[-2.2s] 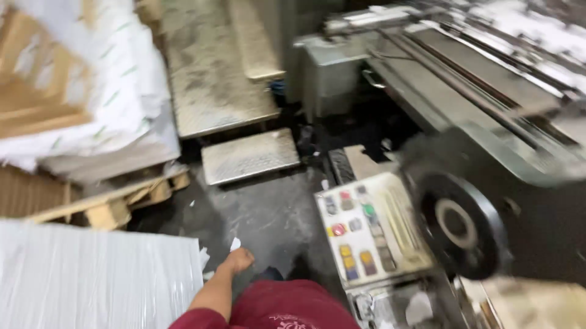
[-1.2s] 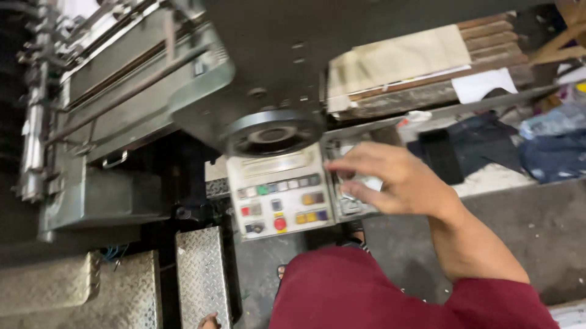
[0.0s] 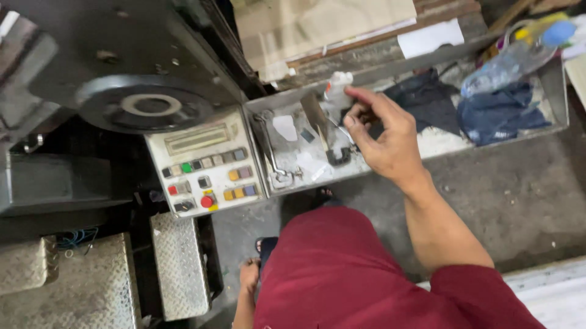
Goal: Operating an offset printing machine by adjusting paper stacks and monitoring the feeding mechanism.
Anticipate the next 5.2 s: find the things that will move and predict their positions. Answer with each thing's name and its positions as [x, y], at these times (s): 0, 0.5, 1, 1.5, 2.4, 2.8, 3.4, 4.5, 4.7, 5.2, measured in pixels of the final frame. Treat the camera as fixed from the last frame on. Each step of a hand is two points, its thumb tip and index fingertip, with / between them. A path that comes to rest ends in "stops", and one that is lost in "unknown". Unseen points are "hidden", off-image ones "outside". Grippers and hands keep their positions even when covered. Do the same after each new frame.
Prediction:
left hand: [257, 258]/[260, 259] [273, 243]/[279, 248] [263, 20]/[261, 18] outside outside outside outside outside outside outside
right hand: [348, 119]/[350, 92] [347, 78]/[342, 59] outside outside outside outside outside outside outside outside

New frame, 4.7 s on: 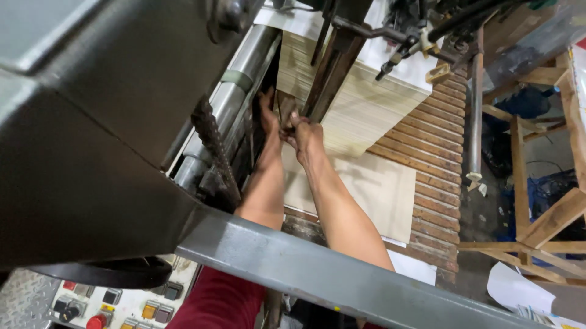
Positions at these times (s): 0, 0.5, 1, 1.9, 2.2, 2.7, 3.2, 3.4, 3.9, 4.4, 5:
left hand: [266, 91]/[274, 95] [252, 93]/[255, 87] [256, 90]/[262, 82] [259, 84]/[264, 77] [258, 80]/[260, 79] [250, 81]/[258, 74] [248, 88]/[256, 76] [246, 90]/[250, 77] [275, 113]/[275, 105] [291, 242]/[294, 238] outside
right hand: [293, 113]/[288, 119] [306, 142]/[304, 140] [310, 189]/[321, 177] [311, 195]/[321, 175] [312, 194]/[322, 178] [311, 195]/[320, 185] [310, 196]/[318, 187] [309, 195]/[317, 184] [305, 188]/[312, 174] [283, 236]/[292, 206] outside

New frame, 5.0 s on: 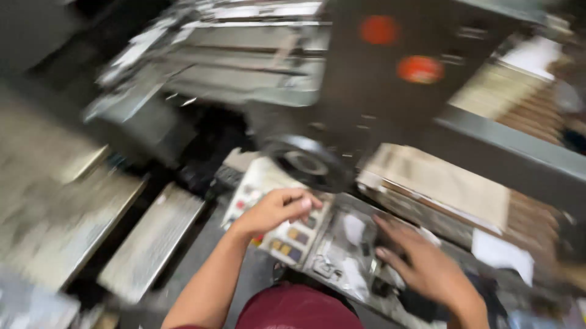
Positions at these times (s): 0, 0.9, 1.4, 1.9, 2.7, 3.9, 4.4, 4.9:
left hand: [308, 202]/[318, 207] outside [63, 297]/[72, 294] [79, 225]/[87, 223] [97, 132]/[107, 132] [114, 123]/[121, 128] [115, 126]/[123, 130] [114, 121]/[121, 125]
right hand: [380, 254]/[376, 215] [211, 238]/[209, 230] [132, 164]/[136, 159] [104, 95]/[105, 87] [97, 43]/[97, 39] unknown

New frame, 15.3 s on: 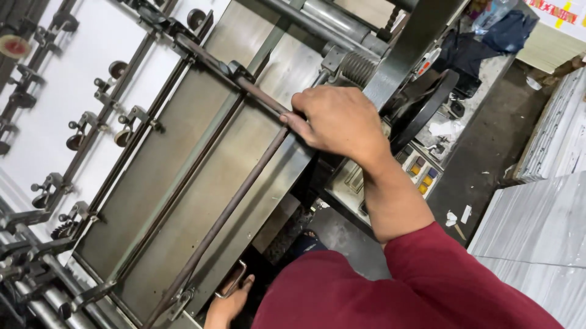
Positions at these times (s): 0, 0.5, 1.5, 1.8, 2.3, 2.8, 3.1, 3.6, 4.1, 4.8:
right hand: [284, 119]/[302, 113] [281, 123]/[302, 119] [267, 161]/[253, 138] [264, 167]/[259, 149] [263, 168]/[244, 145] [273, 167]/[253, 149] [276, 155]/[260, 138] [272, 156]/[256, 137] [278, 150]/[262, 132] [276, 150]/[261, 132]

